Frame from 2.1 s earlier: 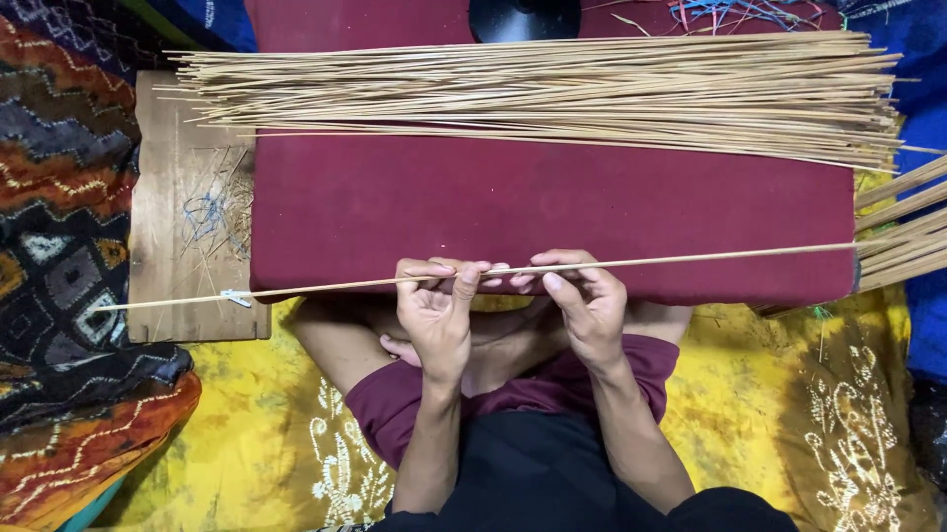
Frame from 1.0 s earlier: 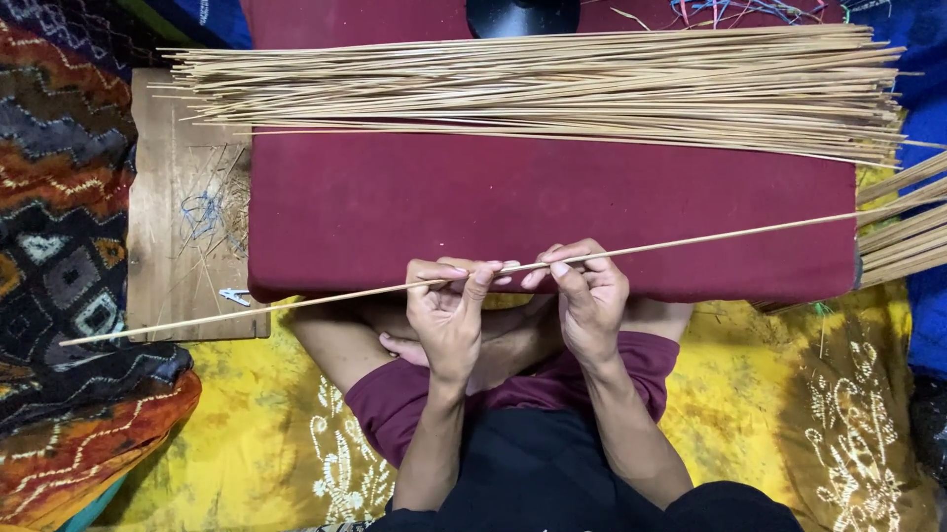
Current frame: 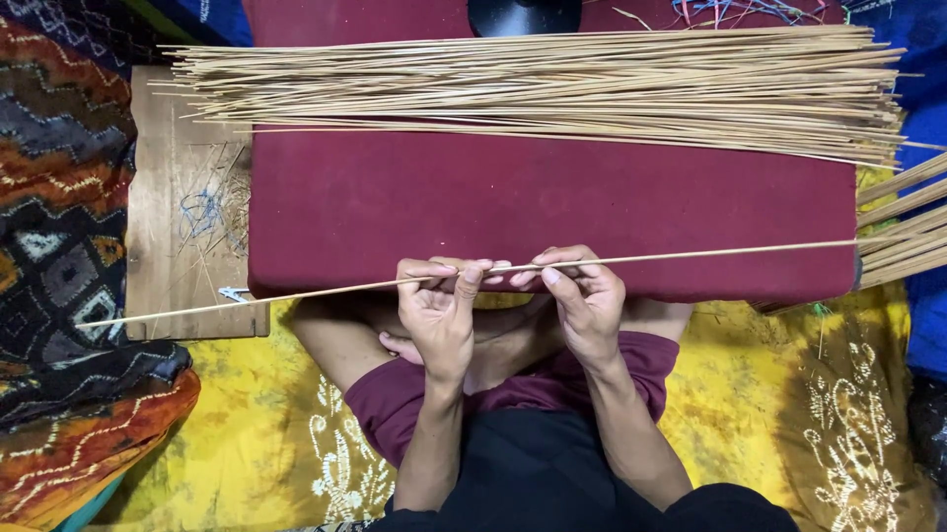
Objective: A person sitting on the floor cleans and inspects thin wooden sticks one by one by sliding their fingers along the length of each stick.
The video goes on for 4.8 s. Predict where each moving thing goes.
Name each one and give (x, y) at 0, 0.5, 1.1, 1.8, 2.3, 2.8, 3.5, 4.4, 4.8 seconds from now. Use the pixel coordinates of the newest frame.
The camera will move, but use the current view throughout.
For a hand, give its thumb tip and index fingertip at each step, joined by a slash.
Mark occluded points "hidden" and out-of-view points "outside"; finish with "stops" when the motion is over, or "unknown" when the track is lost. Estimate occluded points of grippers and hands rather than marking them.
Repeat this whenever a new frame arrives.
left hand: (476, 265)/(450, 272) (483, 266)/(457, 275) (474, 264)/(448, 272) (484, 264)/(455, 271) (494, 263)/(467, 274) (506, 267)/(479, 281) (502, 266)/(475, 279) (495, 262)/(459, 270) (500, 265)/(465, 270)
right hand: (543, 272)/(535, 261) (546, 269)/(536, 259) (532, 272)/(525, 263) (528, 271)/(520, 264) (515, 275)/(509, 267) (521, 274)/(518, 262) (518, 279)/(515, 270) (534, 276)/(529, 267) (539, 276)/(532, 267)

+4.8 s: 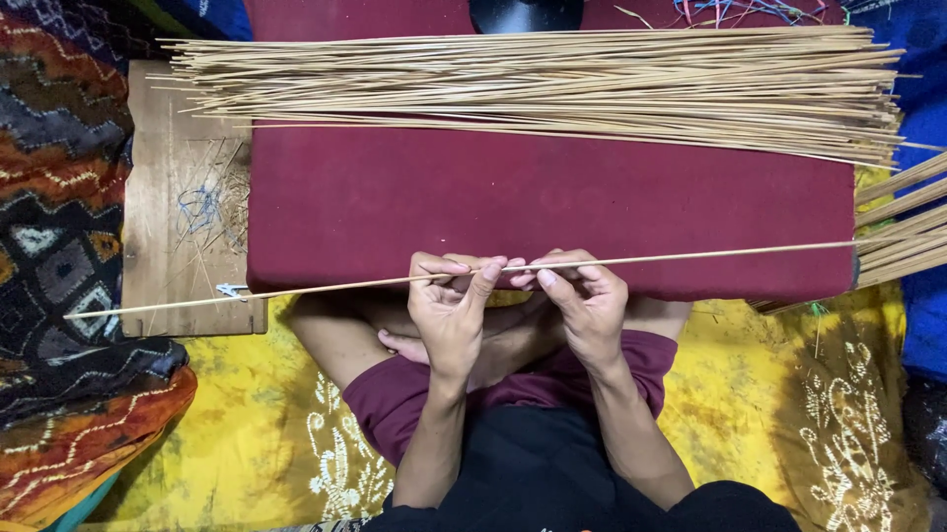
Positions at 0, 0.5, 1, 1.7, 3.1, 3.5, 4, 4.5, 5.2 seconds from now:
thin wooden stick: (503, 269) (503, 270) (501, 272) (513, 272) (500, 265) (486, 268) (468, 273) (508, 266) (469, 269)
left hand: (499, 262)/(464, 268) (500, 263)/(466, 269) (506, 268)/(473, 276) (506, 265)/(472, 272) (501, 261)/(464, 265) (501, 262)/(465, 267) (510, 260)/(475, 271) (493, 261)/(458, 265) (522, 264)/(476, 265)

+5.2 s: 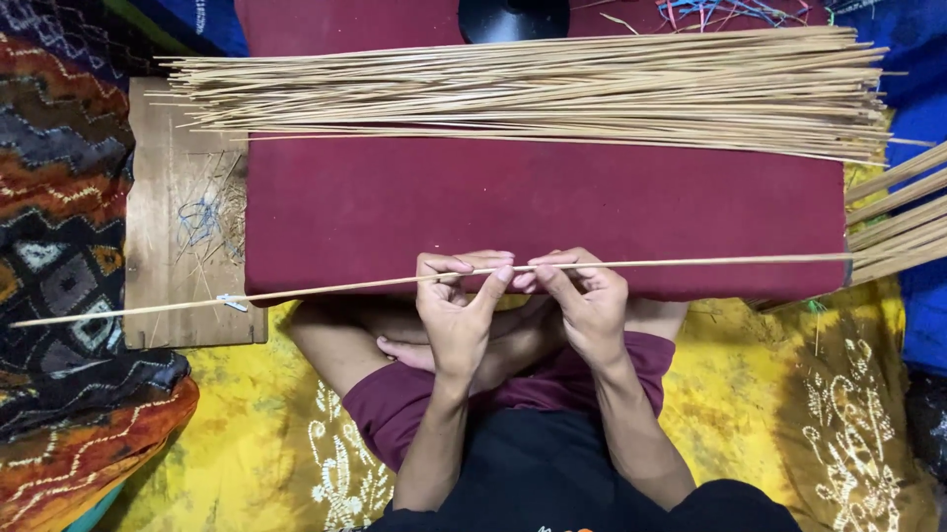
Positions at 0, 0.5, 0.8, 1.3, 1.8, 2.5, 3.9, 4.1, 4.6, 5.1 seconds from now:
thin wooden stick: (462, 273) (435, 286) (470, 276) (489, 273) (431, 275) (418, 267) (386, 266) (381, 271) (378, 282) (387, 270)
left hand: (514, 266)/(468, 268) (527, 274)/(486, 276) (516, 272)/(475, 275) (509, 269)/(466, 273) (492, 265)/(452, 264) (490, 260)/(446, 260) (484, 258)/(447, 259) (477, 258)/(440, 260) (491, 261)/(455, 265) (501, 263)/(456, 262)
right hand: (530, 267)/(525, 267) (552, 262)/(545, 283) (533, 270)/(531, 281) (523, 278)/(524, 281) (560, 258)/(548, 259) (541, 260)/(542, 265) (564, 257)/(548, 262) (566, 269)/(555, 259) (571, 262)/(566, 255) (550, 267)/(543, 270)

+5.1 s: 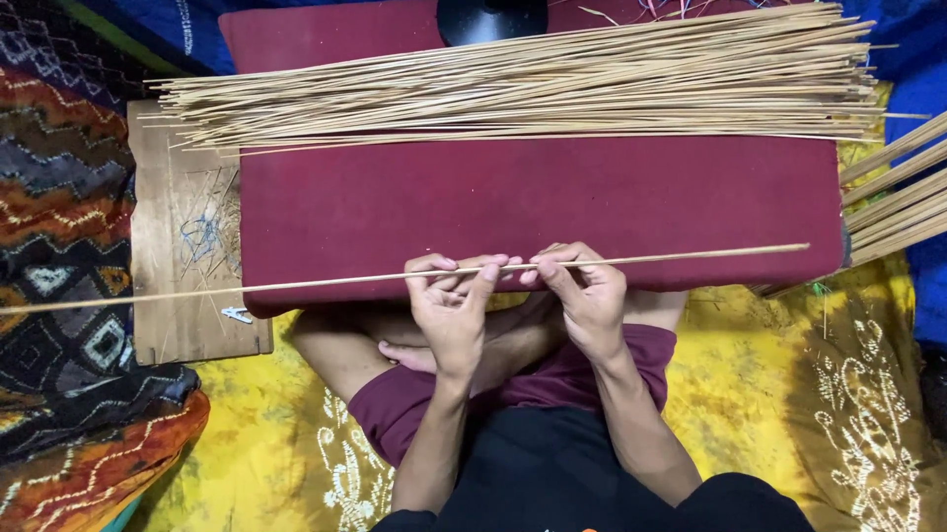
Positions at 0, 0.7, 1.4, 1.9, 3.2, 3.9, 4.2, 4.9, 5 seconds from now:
thin wooden stick: (377, 276) (365, 288) (365, 283) (364, 284) (372, 281) (365, 284) (354, 288) (368, 281) (363, 282)
right hand: (539, 267)/(533, 270) (542, 269)/(534, 275) (534, 280)/(527, 278) (536, 279)/(529, 278) (532, 275)/(527, 276) (535, 274)/(534, 274) (517, 283)/(519, 276) (520, 276)/(519, 278) (524, 278)/(521, 276)

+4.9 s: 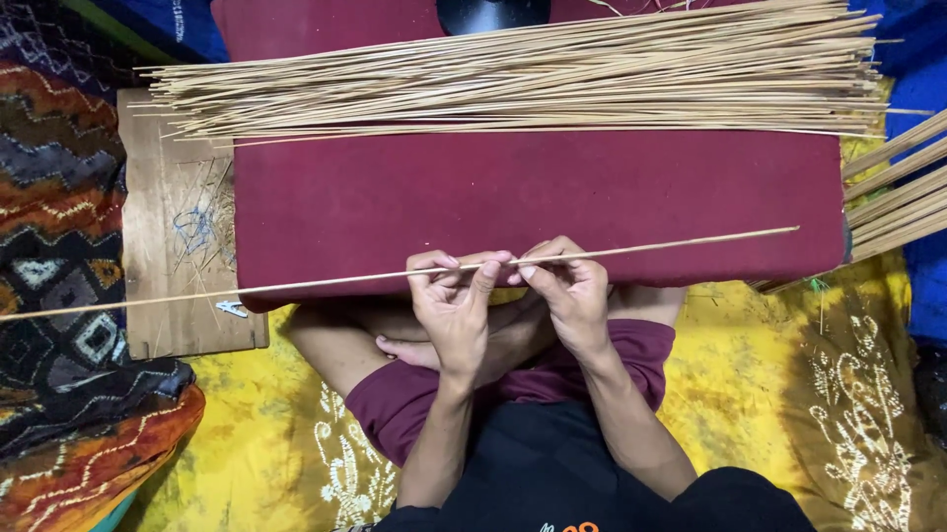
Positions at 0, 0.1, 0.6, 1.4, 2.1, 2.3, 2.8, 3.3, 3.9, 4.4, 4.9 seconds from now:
thin wooden stick: (367, 276) (362, 277) (352, 285) (337, 292) (340, 306) (356, 289) (344, 287) (353, 287) (365, 282) stops
left hand: (494, 259)/(452, 265) (483, 257)/(442, 263) (501, 257)/(458, 268) (498, 257)/(454, 265) (507, 262)/(465, 273) (493, 259)/(450, 267) (493, 257)/(452, 267) (498, 257)/(458, 267) (470, 259)/(464, 272) stops
right hand: (521, 271)/(520, 273) (525, 273)/(522, 271) (524, 261)/(518, 269) (524, 269)/(516, 262) (533, 265)/(533, 275) (531, 273)/(533, 274) (516, 264)/(509, 256) (513, 269)/(511, 260) (525, 273)/(528, 250) (526, 266)/(525, 255) (520, 272)/(520, 263)

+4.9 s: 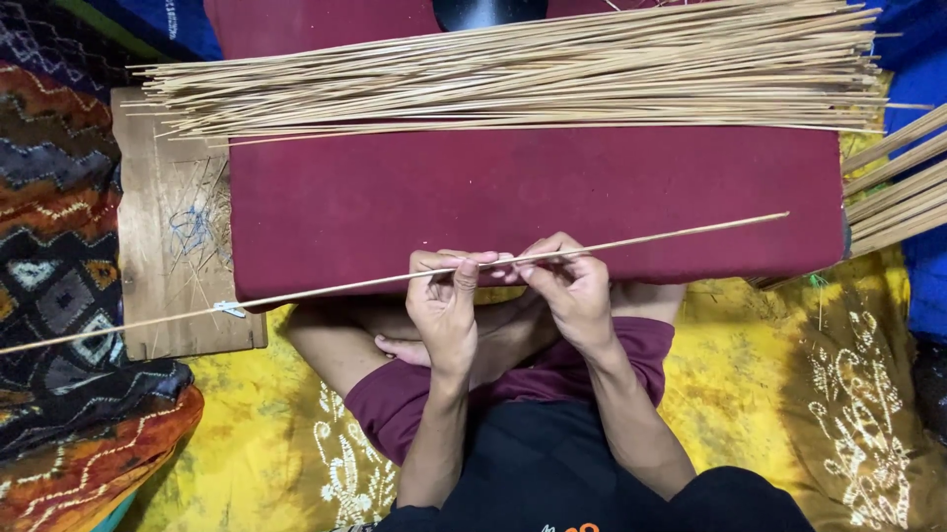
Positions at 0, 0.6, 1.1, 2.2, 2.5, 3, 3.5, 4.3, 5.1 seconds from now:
thin wooden stick: (360, 284) (347, 280) (339, 289) (333, 285) (344, 289) (344, 287) (350, 279) (313, 278) (327, 267)
left hand: (471, 255)/(465, 267) (498, 260)/(461, 263) (506, 269)/(459, 269) (488, 261)/(460, 270) (495, 263)/(468, 272) (499, 263)/(470, 272) (485, 261)/(457, 272) (467, 252)/(438, 260) (500, 266)/(455, 249)
right hand: (520, 271)/(519, 262) (528, 263)/(521, 264) (528, 268)/(522, 267) (529, 272)/(520, 272) (532, 268)/(526, 276) (538, 256)/(529, 262) (518, 260)/(515, 263) (558, 246)/(549, 247) (571, 244)/(558, 246)

